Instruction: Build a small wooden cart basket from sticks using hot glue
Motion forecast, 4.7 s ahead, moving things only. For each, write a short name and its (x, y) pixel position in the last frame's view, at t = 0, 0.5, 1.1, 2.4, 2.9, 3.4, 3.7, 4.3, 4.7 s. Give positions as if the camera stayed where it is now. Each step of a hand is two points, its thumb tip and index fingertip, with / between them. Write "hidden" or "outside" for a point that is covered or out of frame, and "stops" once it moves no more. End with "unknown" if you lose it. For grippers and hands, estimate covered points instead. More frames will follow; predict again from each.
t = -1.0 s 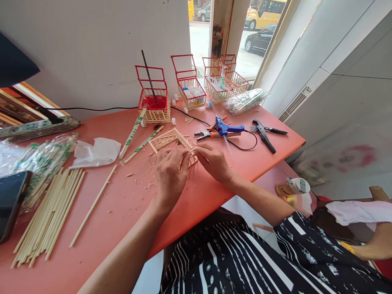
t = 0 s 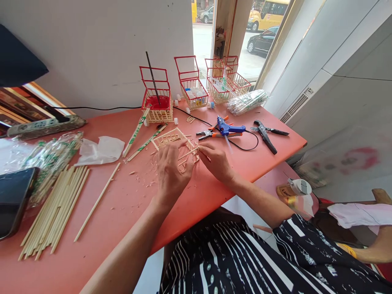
left hand: (190, 155)/(189, 144) (161, 134)/(170, 137) (191, 153)/(195, 156) stops

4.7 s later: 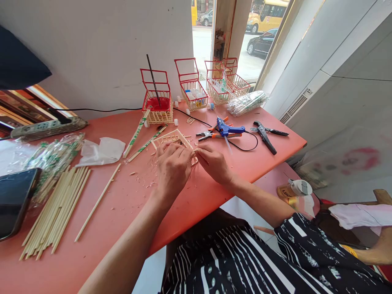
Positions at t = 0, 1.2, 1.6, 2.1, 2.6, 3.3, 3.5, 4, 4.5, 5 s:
unpainted wooden stick basket frame: (175, 149) (175, 148) (175, 148) (176, 148) (166, 150) (148, 159) (148, 159) (150, 160) (150, 161) (150, 157)
left hand: (192, 153)/(194, 156) (192, 152)/(194, 156) (192, 152)/(194, 156) (192, 153)/(194, 157) (184, 157)/(188, 159) (168, 170)/(173, 168) stops
right hand: (195, 152)/(194, 159) (195, 152)/(193, 158) (197, 153)/(192, 156) (197, 155)/(192, 155) (191, 158)/(184, 158) (177, 168)/(168, 167) stops

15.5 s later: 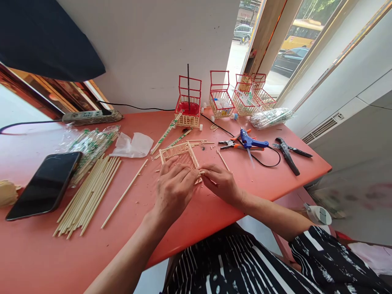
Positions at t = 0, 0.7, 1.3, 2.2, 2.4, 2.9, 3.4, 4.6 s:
unpainted wooden stick basket frame: (181, 164) (181, 163) (181, 163) (181, 164) (181, 164) (182, 165) (181, 168) (187, 171)
left hand: (196, 173)/(200, 174) (194, 173)/(200, 175) (195, 174)/(200, 176) (195, 173)/(200, 175) (194, 173)/(200, 175) (184, 176)/(194, 165) (152, 168)/(157, 163) (167, 180)/(168, 175)

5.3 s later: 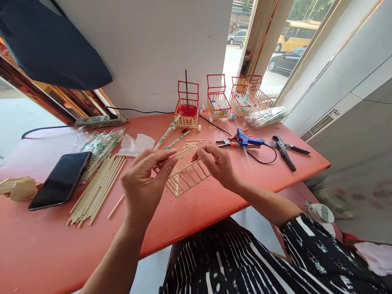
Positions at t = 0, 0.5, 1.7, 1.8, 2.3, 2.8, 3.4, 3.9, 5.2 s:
unpainted wooden stick basket frame: (186, 170) (186, 170) (185, 171) (185, 171) (189, 162) stops
left hand: (177, 157)/(178, 151) (182, 152)/(184, 148) (166, 151)/(179, 144) (155, 150)/(170, 138) unknown
right hand: (197, 149)/(193, 161) (195, 147)/(193, 162) (197, 150)/(195, 166) (198, 150)/(195, 165) (208, 142)/(204, 156) (205, 144)/(201, 157) (203, 147)/(199, 160) (204, 149)/(200, 161) (204, 150)/(200, 163)

